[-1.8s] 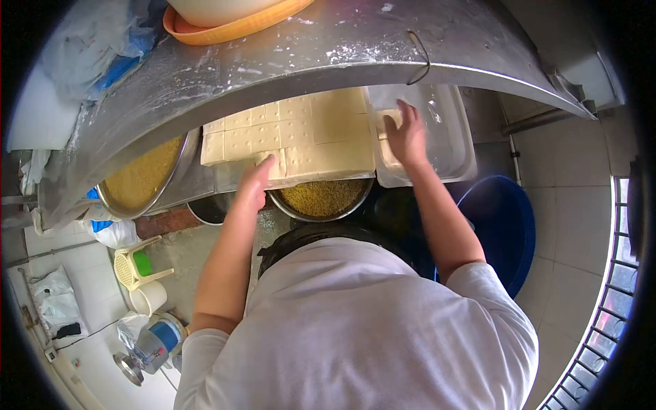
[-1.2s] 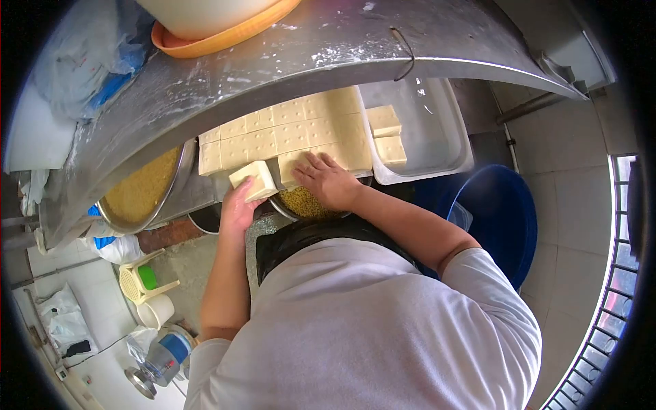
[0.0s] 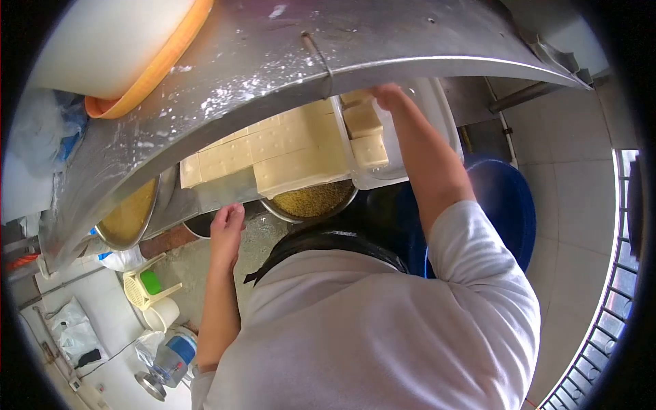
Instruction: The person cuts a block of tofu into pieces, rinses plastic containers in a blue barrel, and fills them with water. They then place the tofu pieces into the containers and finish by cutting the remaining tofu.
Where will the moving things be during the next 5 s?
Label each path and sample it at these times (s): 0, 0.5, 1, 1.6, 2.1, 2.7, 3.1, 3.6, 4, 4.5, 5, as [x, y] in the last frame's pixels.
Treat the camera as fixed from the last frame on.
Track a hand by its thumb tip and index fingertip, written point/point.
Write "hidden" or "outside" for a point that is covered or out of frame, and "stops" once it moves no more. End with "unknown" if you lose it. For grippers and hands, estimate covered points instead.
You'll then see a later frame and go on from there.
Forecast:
white plastic container: [449, 222] [449, 222] [449, 222] [449, 222] [449, 222] [449, 222] [449, 222] [449, 222] [449, 222] [449, 222] [437, 214]
tofu block: [271, 177] [271, 177] [285, 173] [254, 185] [355, 156] [443, 140] [316, 141] [261, 144] [262, 139] stops
left hand: [240, 205]/[241, 204] [282, 167]/[256, 172] [274, 157]/[276, 163] [250, 181]/[256, 172] [298, 176]/[304, 165] [307, 186]/[310, 181] [282, 152]/[292, 149] [225, 144]/[239, 151] [234, 203]/[238, 207] [282, 212]/[286, 216] [300, 235]/[299, 242]
right hand: [353, 77]/[354, 73] [354, 88]/[364, 81] [316, 186]/[306, 162] [297, 185]/[300, 154] [373, 139]/[354, 128] [461, 134]/[441, 117] [318, 125]/[318, 113] [247, 131]/[264, 111] [355, 125]/[358, 120] [449, 234]/[452, 236] [442, 232]/[450, 235]

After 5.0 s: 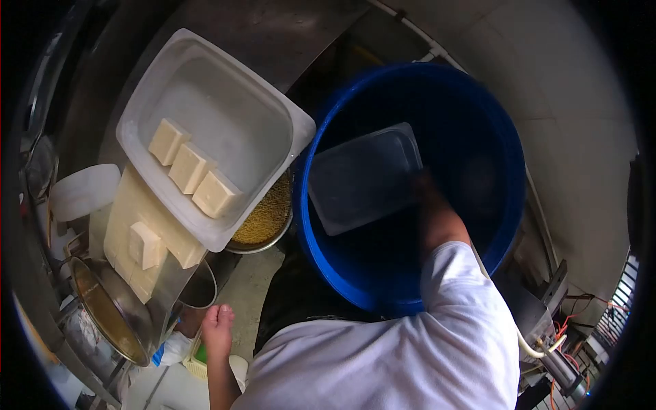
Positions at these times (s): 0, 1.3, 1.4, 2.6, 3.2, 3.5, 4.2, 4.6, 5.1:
white plastic container: [365, 178] outside outside [156, 318] [161, 345] [158, 351] [155, 350] [153, 345] [147, 353]
tofu block: [146, 245] [146, 245] [146, 245] [146, 245] [149, 255] [137, 273] [135, 274] [106, 354] [138, 385]
left hand: [222, 303]/[228, 307] [190, 312]/[194, 307] [190, 316]/[195, 310] [148, 370]/[141, 352] [163, 388]/[157, 375] [166, 385]/[157, 375] [157, 379]/[147, 367] [149, 367]/[138, 351] [154, 369]/[142, 352]
right hand: [408, 172]/[420, 167] [542, 363]/[544, 362] [531, 333]/[542, 319] [166, 299]/[172, 283] [137, 244]/[145, 216] [134, 266]/[141, 238] [130, 249]/[136, 233] [94, 316]/[97, 301] [137, 354]/[140, 339]

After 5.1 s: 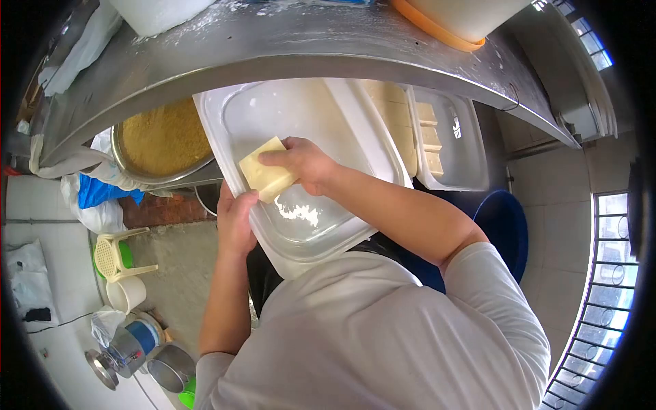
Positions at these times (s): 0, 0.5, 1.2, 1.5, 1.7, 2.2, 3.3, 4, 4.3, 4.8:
white plastic container: [302, 169] [310, 169] [452, 167] [509, 209] [514, 223] [489, 281] [511, 174] [527, 182] [528, 177] [524, 173]
tofu block: [268, 169] [272, 175] [521, 154] stops
left hand: [253, 190]/[249, 162] [252, 189]/[249, 166] [382, 140]/[381, 126] [479, 168]/[475, 166] [487, 186]/[482, 184] [458, 232]/[456, 235] [436, 163]/[426, 161] [458, 157]/[456, 154] [466, 155]/[462, 150] [471, 153]/[467, 154]
right hand: [262, 154]/[264, 152] [278, 167]/[289, 151] [467, 201]/[469, 189] [499, 254]/[505, 244] [499, 271]/[505, 262] [451, 335]/[461, 330] [516, 221]/[517, 214] [532, 232]/[533, 227] [540, 223]/[540, 216] [541, 210]/[541, 203]

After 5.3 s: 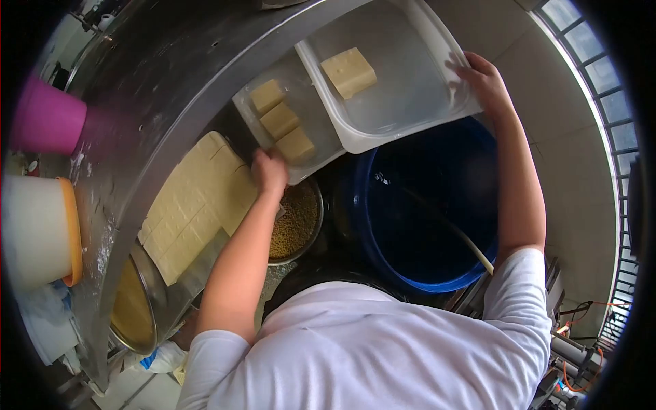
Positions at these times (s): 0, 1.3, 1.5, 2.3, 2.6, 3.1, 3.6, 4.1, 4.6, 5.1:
white plastic container: [390, 72] [359, 75] [358, 76] [356, 70] stops
white plastic water scoop: [158, 172] [158, 172] [158, 172] [158, 172] [158, 172] [158, 172] [158, 172] [420, 165] [419, 228] [381, 200]
left hand: [272, 146]/[273, 155] [252, 184]/[253, 193] [253, 184]/[254, 193] [226, 249]/[227, 248] [196, 229]/[193, 228] [133, 148]/[136, 150] [145, 156]/[135, 146] [385, 211]/[390, 190] [315, 227]/[312, 222] [321, 225]/[319, 217]
right hand: [456, 63]/[455, 53] [406, 58]/[407, 52] [407, 64]/[408, 57] [300, 229]/[297, 221] [342, 211]/[342, 204] [352, 249]/[352, 243] [336, 244]/[337, 229] [427, 198]/[442, 184] [396, 211]/[406, 209] [382, 183]/[387, 180]

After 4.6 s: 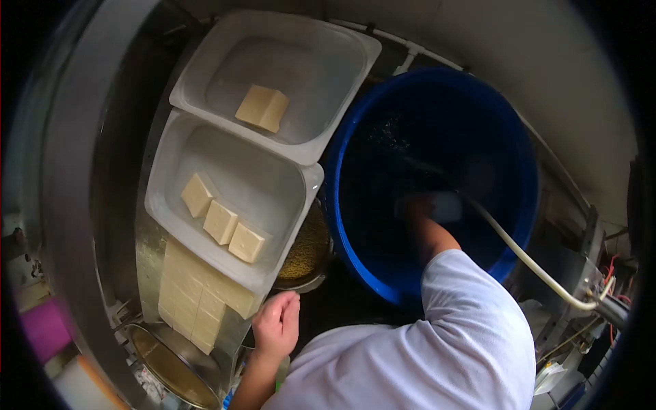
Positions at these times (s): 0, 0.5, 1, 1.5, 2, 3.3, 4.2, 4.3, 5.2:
white plastic water scoop: [433, 207] [382, 186] [400, 179] [443, 100] [413, 68] [416, 205] [383, 199] [390, 205] [341, 261]
left hand: [296, 300]/[293, 293] [304, 292]/[300, 282] [310, 202]/[300, 186] [344, 53]/[333, 57] [343, 39]/[347, 42] [301, 240]/[294, 227] [298, 282]/[287, 268] [302, 268]/[292, 253] [267, 179]/[273, 161]
right hand: [401, 201]/[412, 193] [375, 175]/[381, 168] [414, 178]/[417, 170] [411, 59]/[391, 22] [346, 20]/[332, 11] [402, 211]/[400, 198] [392, 205]/[395, 196] [400, 211]/[402, 200] [252, 257]/[244, 222]

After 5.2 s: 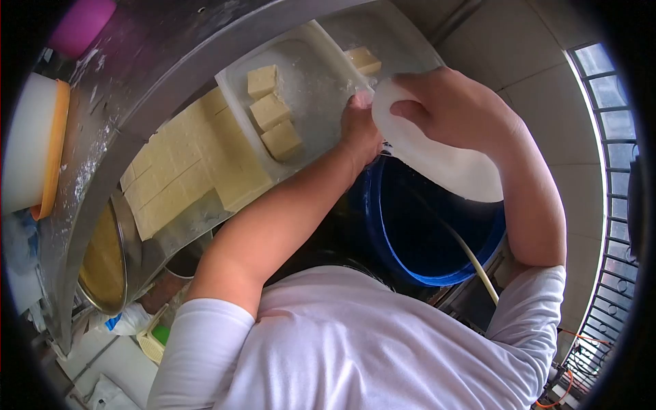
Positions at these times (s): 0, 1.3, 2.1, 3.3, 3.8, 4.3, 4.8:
white plastic water scoop: [436, 146] [390, 219] [390, 219] [390, 219] hidden hidden hidden
tofu block: [236, 193] [236, 193] [239, 187] [327, 113] [390, 71] [384, 85] [351, 92]
left hand: [384, 92]/[384, 89] [236, 188]/[220, 195] [238, 178]/[235, 176] [224, 209]/[231, 203] [224, 223]/[229, 219] [230, 229]/[231, 226] [240, 211]/[233, 193]
right hand: [404, 103]/[402, 89] [295, 219]/[290, 200] [279, 214]/[266, 179] [328, 93]/[326, 86] [386, 58]/[385, 50] [385, 75]/[390, 66] [241, 210]/[242, 189]

